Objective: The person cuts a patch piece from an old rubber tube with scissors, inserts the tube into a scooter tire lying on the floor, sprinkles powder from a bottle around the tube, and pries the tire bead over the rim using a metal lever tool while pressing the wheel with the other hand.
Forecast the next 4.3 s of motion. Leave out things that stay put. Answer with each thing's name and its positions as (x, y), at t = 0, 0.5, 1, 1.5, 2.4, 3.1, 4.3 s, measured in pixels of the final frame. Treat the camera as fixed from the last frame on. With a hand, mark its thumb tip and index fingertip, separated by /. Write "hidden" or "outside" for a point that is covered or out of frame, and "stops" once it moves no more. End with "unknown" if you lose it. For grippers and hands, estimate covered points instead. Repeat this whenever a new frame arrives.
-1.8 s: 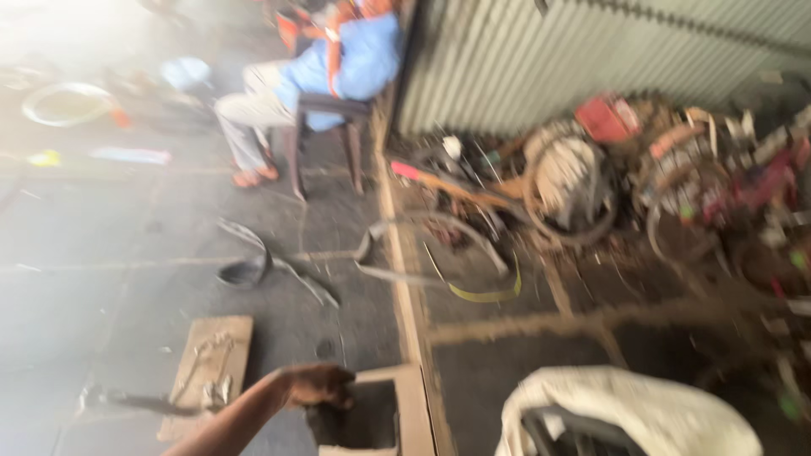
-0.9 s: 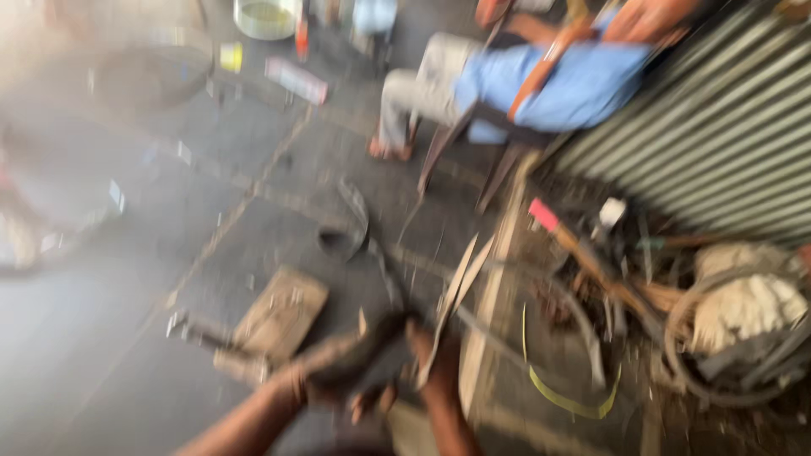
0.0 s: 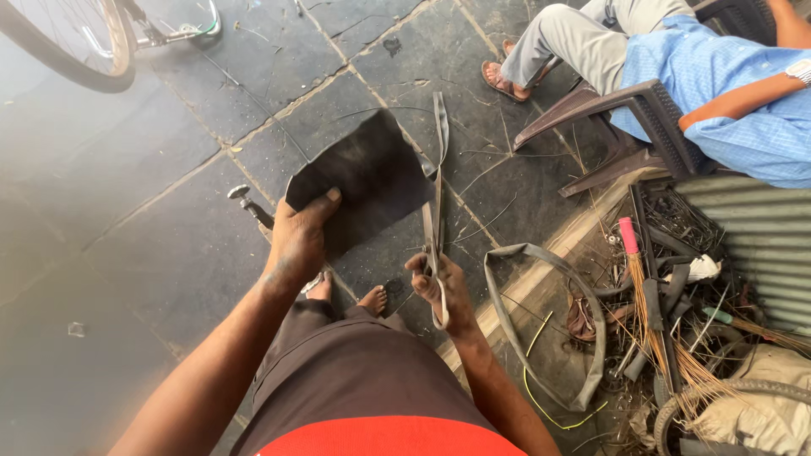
black rubber patch piece: (361, 181) (335, 149) (373, 140) (410, 222) (331, 213) (318, 123) outside
large metal scissors: (435, 247) (421, 244) (437, 190) (442, 180) (419, 238) (452, 212) outside
left hand: (335, 193)/(341, 177) (303, 149)/(315, 145) (327, 143)/(348, 132) (380, 207)/(362, 101) (336, 182)/(333, 176) (304, 86)/(312, 86) outside
right hand: (419, 284)/(410, 269) (397, 268)/(403, 274) (408, 222)/(396, 222) (432, 238)/(423, 233) (409, 292)/(399, 272) (433, 239)/(435, 246) outside

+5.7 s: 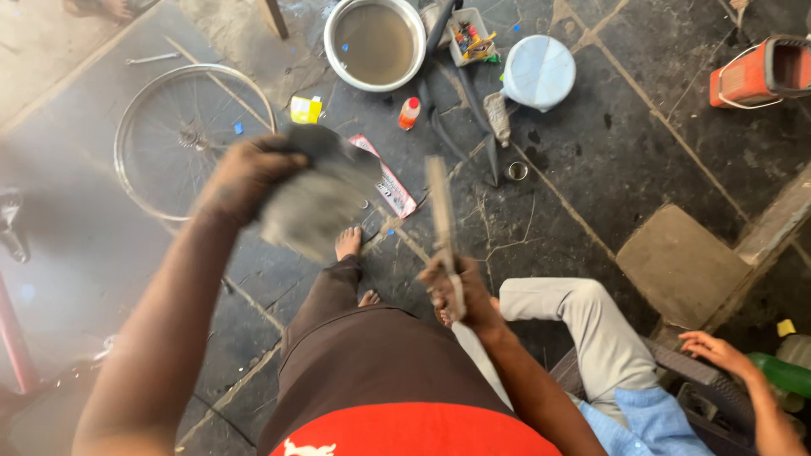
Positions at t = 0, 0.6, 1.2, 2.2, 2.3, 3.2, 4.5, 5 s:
black rubber patch piece: (317, 193) (456, 62) outside outside outside outside outside outside
large metal scissors: (445, 241) (550, 204) outside outside outside outside outside outside
left hand: (307, 164)/(319, 153) (444, 32)/(447, 34) outside outside outside outside outside outside
right hand: (436, 272)/(433, 267) (515, 213)/(510, 218) outside outside outside outside outside outside

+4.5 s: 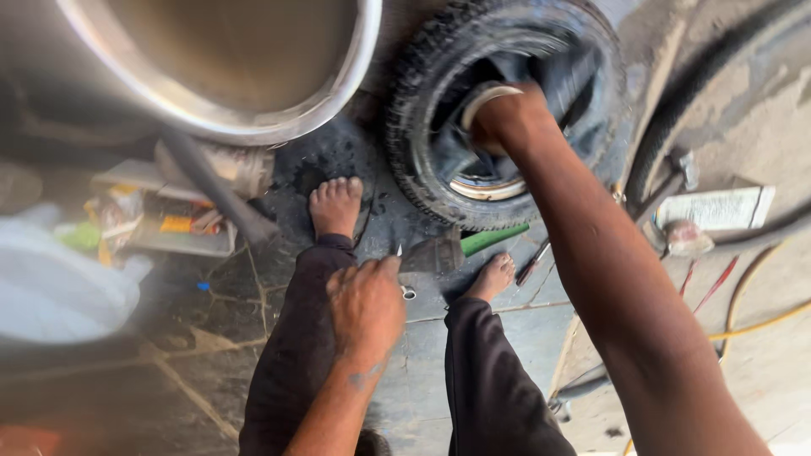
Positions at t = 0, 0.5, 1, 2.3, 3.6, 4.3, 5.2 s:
black rubber patch piece: (428, 257) (431, 265) (475, 322) (389, 257) (426, 162) (441, 154) hidden
scooter wheel with black tire: (501, 114) (508, 113) (549, 161) (474, 141) (474, 133) (486, 143) (496, 147)
black inner tube: (545, 70) (547, 81) (635, 132) (487, 85) (487, 85) (498, 83) (517, 85)
left hand: (389, 279)/(394, 264) (396, 283)/(396, 272) (441, 322)/(447, 313) (366, 265)/(365, 251) (380, 167)/(348, 155) (359, 161)/(372, 150) (366, 172)/(380, 158)
right hand: (464, 131)/(483, 121) (474, 77)/(442, 80) (632, 186)/(522, 171) (402, 275)/(419, 217) (433, 173)/(438, 156) (435, 165)/(433, 156) (455, 159)/(430, 160)

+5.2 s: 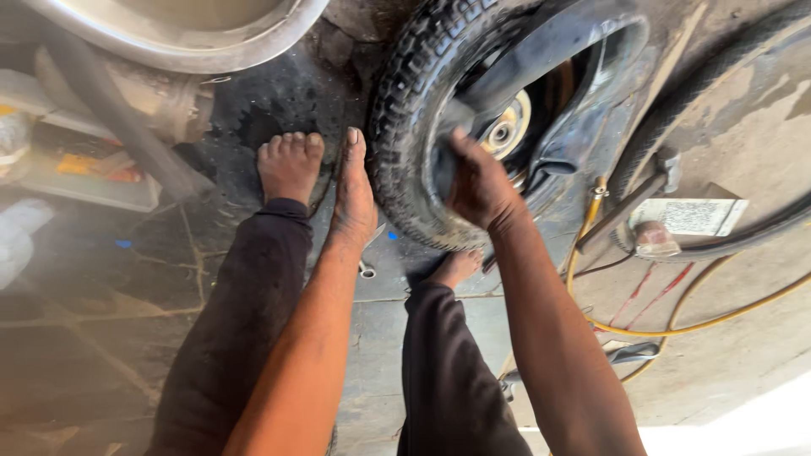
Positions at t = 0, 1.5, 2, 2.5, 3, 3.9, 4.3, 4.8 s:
scooter wheel with black tire: (501, 124) (467, 121) (453, 129) (462, 129) (461, 123) (450, 142) (453, 142) (444, 138)
black inner tube: (551, 51) (480, 64) (469, 73) (503, 74) (517, 77) (517, 77) (522, 78) (548, 113)
left hand: (351, 133)/(367, 120) (388, 118)/(322, 39) (384, 145)/(320, 74) (391, 141)/(325, 72) (401, 193)/(414, 138) (412, 225)/(411, 220) (439, 231)/(441, 210) (493, 218)/(503, 178)
right hand: (455, 132)/(426, 129) (411, 153)/(421, 140) (373, 148)/(370, 155) (388, 158)/(375, 146) (446, 184)/(456, 165) (461, 242)/(464, 219) (542, 161)/(559, 159) (575, 149)/(560, 147)

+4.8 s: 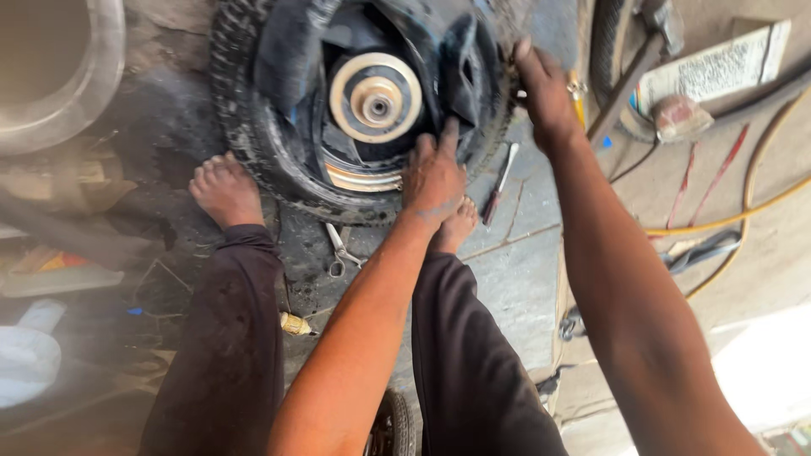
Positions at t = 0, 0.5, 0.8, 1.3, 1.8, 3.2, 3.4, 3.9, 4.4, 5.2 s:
scooter wheel with black tire: (374, 99) (352, 106) (344, 100) (360, 71) (310, 102) (309, 123) (314, 120) (324, 133) (329, 135) (323, 139)
black inner tube: (424, 25) (395, 25) (332, 41) outside (334, 42) (321, 42) (334, 30) (360, 69) (373, 65) (369, 71)
small thin green tool: hidden hidden (538, 129) (482, 126) (469, 127) (504, 146) stops
left hand: (457, 166)/(451, 118) (438, 156)/(444, 159) (395, 145)/(409, 144) (460, 94)/(467, 85) (395, 184)/(378, 171) (299, 195)/(268, 233) (303, 211)/(269, 236) (300, 221)/(253, 237) stops
right hand: (519, 50)/(510, 54) (527, 94)/(500, 86) (475, 88)/(501, 86) (491, 123)/(493, 113) (473, 147)/(480, 129) (344, 228)/(345, 212) (331, 214)/(342, 207) (323, 218)/(325, 212) (320, 222)/(328, 205) (314, 229)/(317, 234)

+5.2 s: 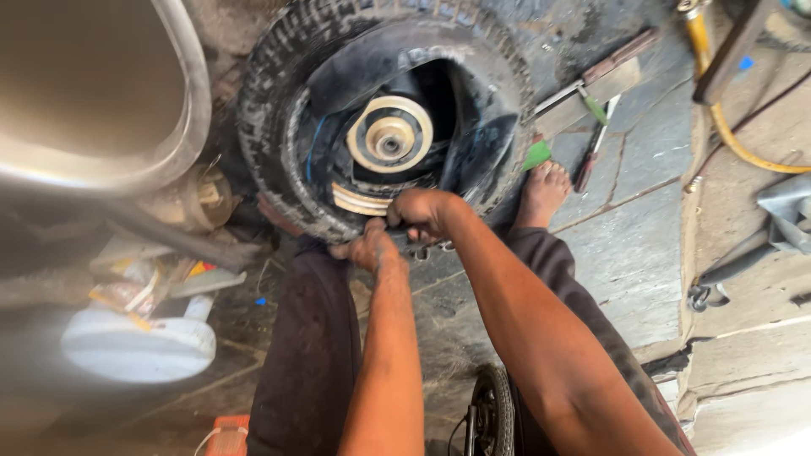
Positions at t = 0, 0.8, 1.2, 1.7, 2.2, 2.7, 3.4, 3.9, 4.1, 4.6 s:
scooter wheel with black tire: (388, 130) (393, 132) (407, 132) (415, 127) (413, 131) (411, 127) (408, 78) stops
black inner tube: (424, 51) (427, 79) (448, 87) (452, 70) (452, 60) (462, 73) (507, 72) (506, 74) (503, 77) (483, 77)
left hand: (378, 219)/(340, 237) (374, 209)/(337, 229) (375, 202)/(339, 224) (386, 200)/(343, 223) (402, 201)/(390, 187) (396, 189)/(395, 189) (349, 65)/(344, 65) (373, 219)/(371, 171) (366, 214)/(374, 168) (372, 192)/(376, 173)
right hand: (391, 221)/(394, 226) (421, 180)/(410, 184) (422, 182)/(410, 191) (393, 241)/(402, 232) (558, 17)/(561, 26) outside/(485, 11) (546, 129)/(525, 123) (445, 188)/(436, 147) (452, 150)/(441, 130) (429, 207)/(419, 169)

